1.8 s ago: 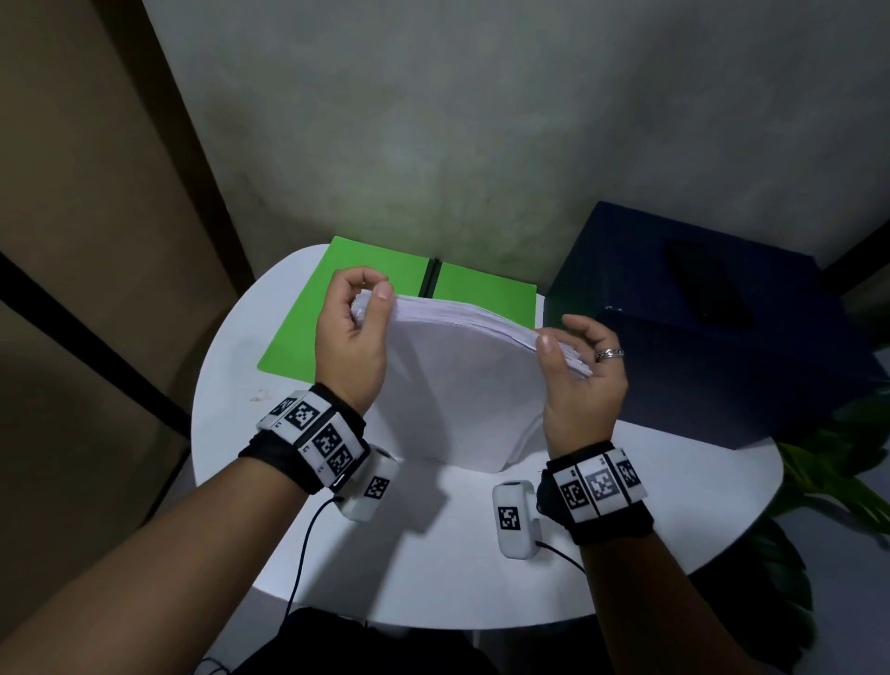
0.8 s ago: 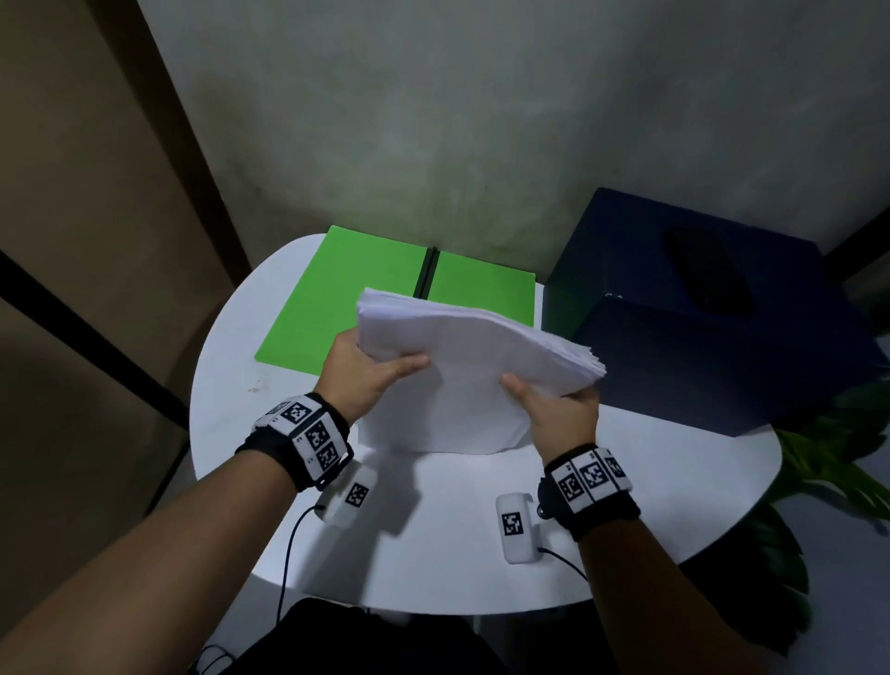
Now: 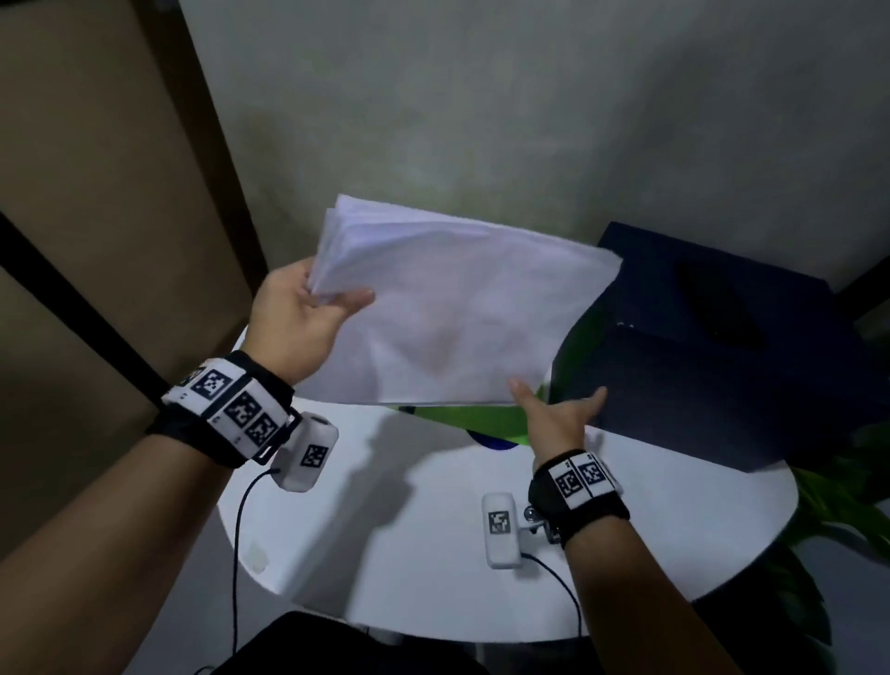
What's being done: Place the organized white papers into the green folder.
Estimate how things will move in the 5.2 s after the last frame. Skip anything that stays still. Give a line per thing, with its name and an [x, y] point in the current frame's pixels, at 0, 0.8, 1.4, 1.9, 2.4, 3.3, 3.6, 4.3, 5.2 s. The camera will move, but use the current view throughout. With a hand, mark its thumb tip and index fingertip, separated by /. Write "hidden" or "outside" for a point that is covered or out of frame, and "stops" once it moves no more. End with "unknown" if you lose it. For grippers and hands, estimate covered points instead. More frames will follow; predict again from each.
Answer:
stack of white papers: [452, 309] [495, 397] [480, 402] [488, 379] [479, 388] [491, 389] [496, 388] [494, 386] [489, 398]
left hand: [372, 290]/[366, 277] [440, 362]/[438, 315] [430, 365]/[425, 344] [412, 331]/[408, 323] [430, 368]/[414, 345] [436, 298]/[436, 298] [447, 295]/[447, 300] [433, 291]/[440, 299] [456, 363]/[442, 326]
right hand: [505, 377]/[593, 383] [545, 394]/[549, 374] [545, 400]/[561, 384] [575, 362]/[584, 335] [538, 398]/[548, 401] [603, 357]/[588, 349] [587, 357]/[590, 350] [574, 359]/[583, 357] [543, 377]/[583, 346]

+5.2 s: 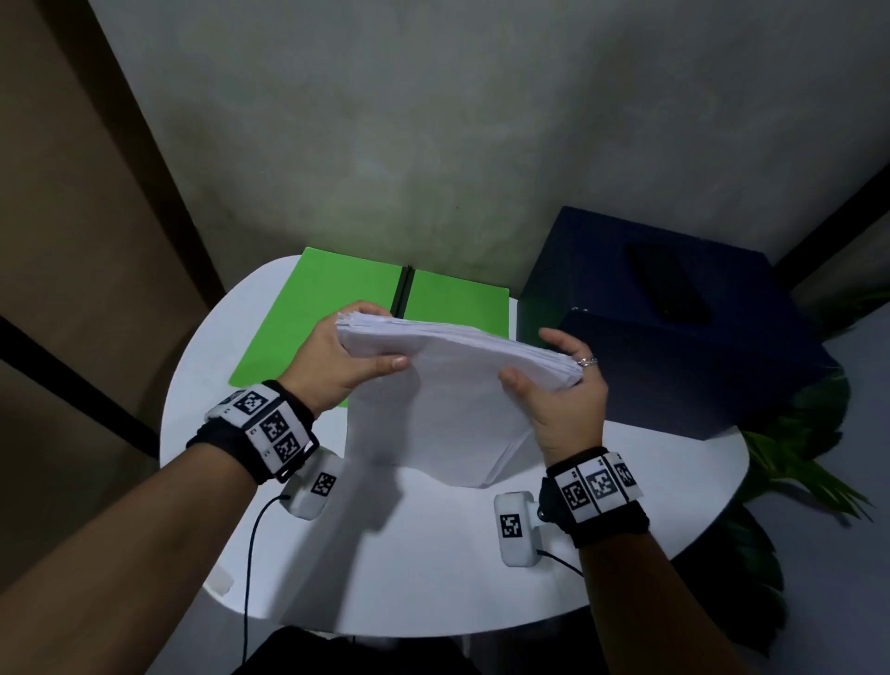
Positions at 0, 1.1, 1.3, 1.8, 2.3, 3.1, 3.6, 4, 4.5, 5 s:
stack of white papers: [448, 394] [451, 390] [445, 384] [447, 357] [439, 418] [439, 423] [442, 427] [440, 431] [434, 431] [469, 404]
left hand: [411, 361]/[395, 323] [427, 351]/[365, 248] [430, 341]/[414, 334] [347, 341]/[339, 345] [348, 398]/[338, 390] [371, 372]/[373, 347] [379, 401]/[396, 361] [359, 397]/[413, 375] [375, 384]/[381, 375] [433, 370]/[417, 368]
right hand: [500, 369]/[538, 335] [486, 365]/[497, 357] [474, 349]/[488, 333] [541, 366]/[555, 358] [537, 422]/[556, 419] [522, 427]/[531, 398] [524, 423]/[523, 397] [528, 442]/[510, 406] [525, 422]/[526, 416] [531, 373]/[548, 332]

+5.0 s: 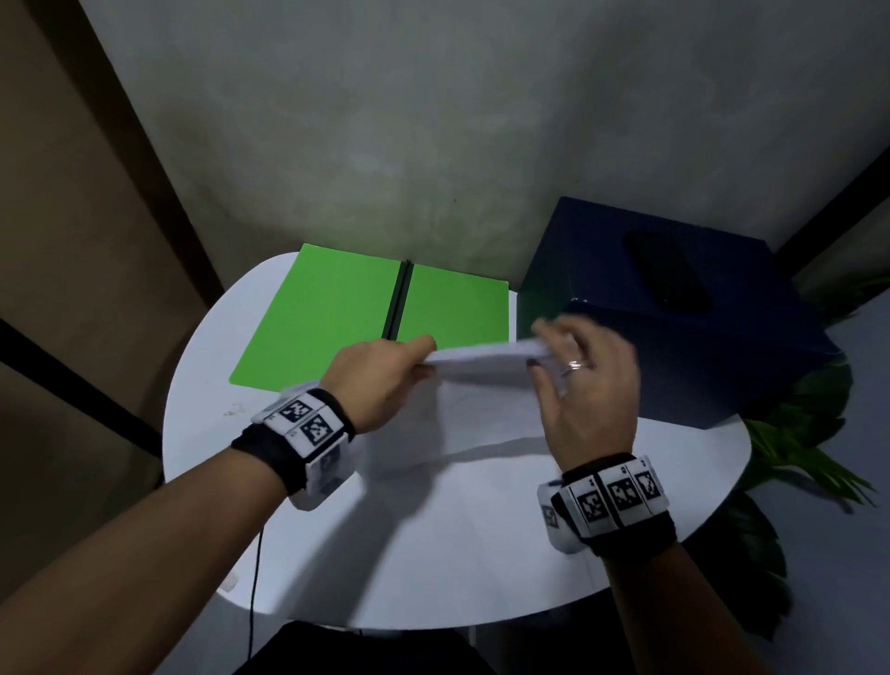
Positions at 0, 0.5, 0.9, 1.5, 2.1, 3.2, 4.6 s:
stack of white papers: [470, 397] [463, 338] [448, 390] [457, 385] [442, 378] [425, 421] [446, 384]
left hand: [434, 364]/[418, 362] [390, 360]/[382, 332] [376, 327]/[378, 326] [423, 368]/[363, 314] [355, 351]/[354, 327] [307, 383]/[321, 374] [398, 394]/[378, 368]
right hand: [531, 364]/[548, 323] [505, 378]/[529, 366] [525, 355]/[535, 337] [487, 395]/[508, 384] [523, 391]/[571, 370] [534, 413]/[533, 399] [476, 426]/[491, 413]

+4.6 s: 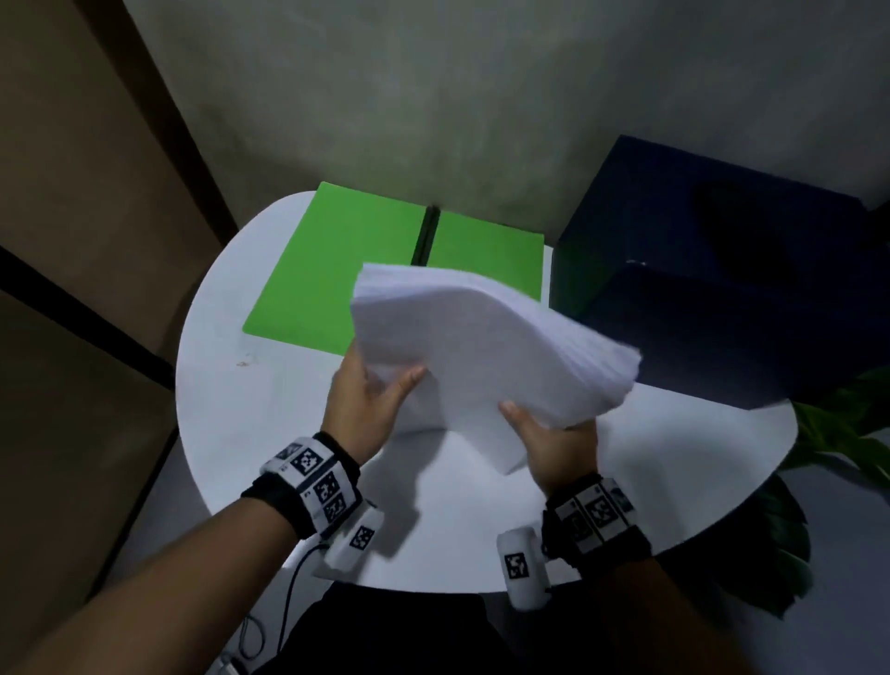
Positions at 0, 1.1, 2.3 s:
stack of white papers: [476, 355] [471, 426] [474, 391]
green folder with black spine: [400, 252] [400, 252] [291, 330]
left hand: [422, 363]/[400, 332] [394, 385]/[383, 373] [244, 310]/[234, 264]
right hand: [505, 402]/[525, 390] [516, 435]/[520, 421] [526, 400]/[531, 390]

